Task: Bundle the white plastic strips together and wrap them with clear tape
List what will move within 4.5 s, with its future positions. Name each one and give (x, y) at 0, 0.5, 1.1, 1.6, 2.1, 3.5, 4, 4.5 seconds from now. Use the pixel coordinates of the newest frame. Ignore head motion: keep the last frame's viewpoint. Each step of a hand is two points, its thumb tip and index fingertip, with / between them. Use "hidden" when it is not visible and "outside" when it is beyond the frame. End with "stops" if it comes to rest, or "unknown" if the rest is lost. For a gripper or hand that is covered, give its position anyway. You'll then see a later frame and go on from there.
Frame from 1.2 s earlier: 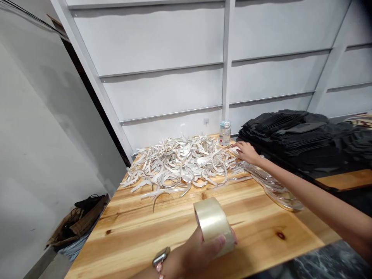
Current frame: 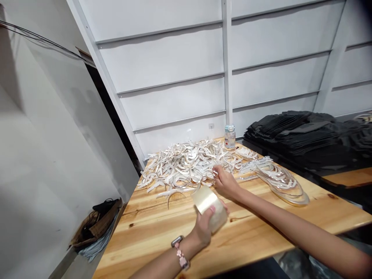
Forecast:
roll of clear tape: (210, 208) (183, 192) (201, 205) (236, 239) (236, 235) (213, 203) (227, 215) (217, 206)
bunch of short white plastic strips: (213, 172) (208, 191) outside outside outside (243, 256) (245, 262) (241, 249)
left hand: (215, 204)/(223, 208) (186, 184)/(189, 183) (217, 210)/(216, 201) outside/(248, 274) (247, 249)/(235, 245) (210, 196)/(218, 198) (238, 219)/(238, 221) (211, 191)/(221, 198)
right hand: (215, 175)/(212, 170) (207, 192)/(208, 190) outside outside outside (251, 270)/(240, 276) (250, 272)/outside (254, 275)/outside

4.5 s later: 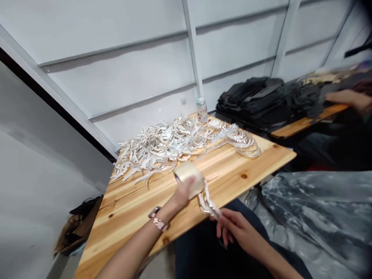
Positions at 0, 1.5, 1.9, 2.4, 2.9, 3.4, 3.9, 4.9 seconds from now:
roll of clear tape: (189, 179) (185, 184) (184, 186) (183, 188) (183, 186) (185, 183) (186, 182) (158, 177)
bunch of long wavy white plastic strips: hidden hidden (167, 137) (167, 116) (193, 139) (210, 126) hidden (228, 173)
left hand: (182, 168)/(193, 172) (191, 184)/(201, 185) (190, 184)/(199, 184) (189, 185)/(198, 185) (190, 185)/(198, 184) (192, 181)/(200, 183) (193, 181)/(200, 182) (156, 168)/(161, 164)
right hand: (220, 221)/(215, 233) (172, 150)/(173, 145) (166, 137)/(168, 135) (164, 113)/(165, 116) (187, 141)/(191, 142) (197, 128)/(194, 133) unknown

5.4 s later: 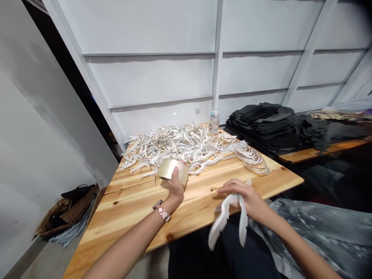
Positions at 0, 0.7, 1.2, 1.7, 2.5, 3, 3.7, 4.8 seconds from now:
roll of clear tape: (173, 172) (179, 174) (178, 173) (179, 174) (182, 174) (183, 173) (187, 174) (194, 175)
bunch of long wavy white plastic strips: (231, 208) (234, 196) (218, 188) (221, 191) (218, 208) (245, 200) (238, 239) (229, 227)
left hand: (176, 165)/(180, 162) (182, 165)/(187, 164) (180, 164)/(185, 164) (182, 166)/(188, 165) (186, 165)/(191, 165) (188, 165)/(192, 166) (196, 168)/(197, 168) (208, 181)/(209, 180)
right hand: (224, 199)/(218, 192) (243, 198)/(231, 189) (217, 190)/(206, 181) (234, 219)/(224, 189) (224, 221)/(214, 197) (234, 208)/(231, 216) (228, 223)/(226, 239) (225, 222)/(222, 230)

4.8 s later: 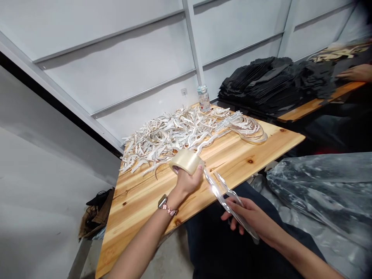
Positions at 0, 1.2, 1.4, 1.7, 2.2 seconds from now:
roll of clear tape: (187, 164) (195, 168) (194, 167) (193, 167) (209, 182)
bunch of long wavy white plastic strips: (230, 204) (229, 207) (229, 207) (230, 209) (235, 221)
left hand: (202, 166)/(204, 164) (210, 176)/(213, 173) (209, 174)/(212, 168) (206, 172)/(212, 170) (227, 205)/(222, 204)
right hand: (225, 201)/(224, 207) (220, 205)/(219, 212) (221, 204)/(219, 209) (221, 202)/(218, 210) (219, 204)/(216, 214)

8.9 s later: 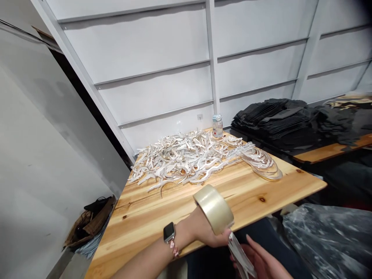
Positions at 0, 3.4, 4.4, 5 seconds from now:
roll of clear tape: (214, 208) (197, 185) (195, 182) (204, 205)
bunch of long wavy white plastic strips: (241, 257) (227, 228) (231, 225) (228, 197)
left hand: (228, 240)/(222, 230) (195, 179)/(202, 180) (196, 179)/(204, 186) (204, 196)/(224, 199)
right hand: (239, 231)/(229, 250) (232, 241)/(226, 250) (244, 244)/(235, 251) (231, 211)/(225, 210)

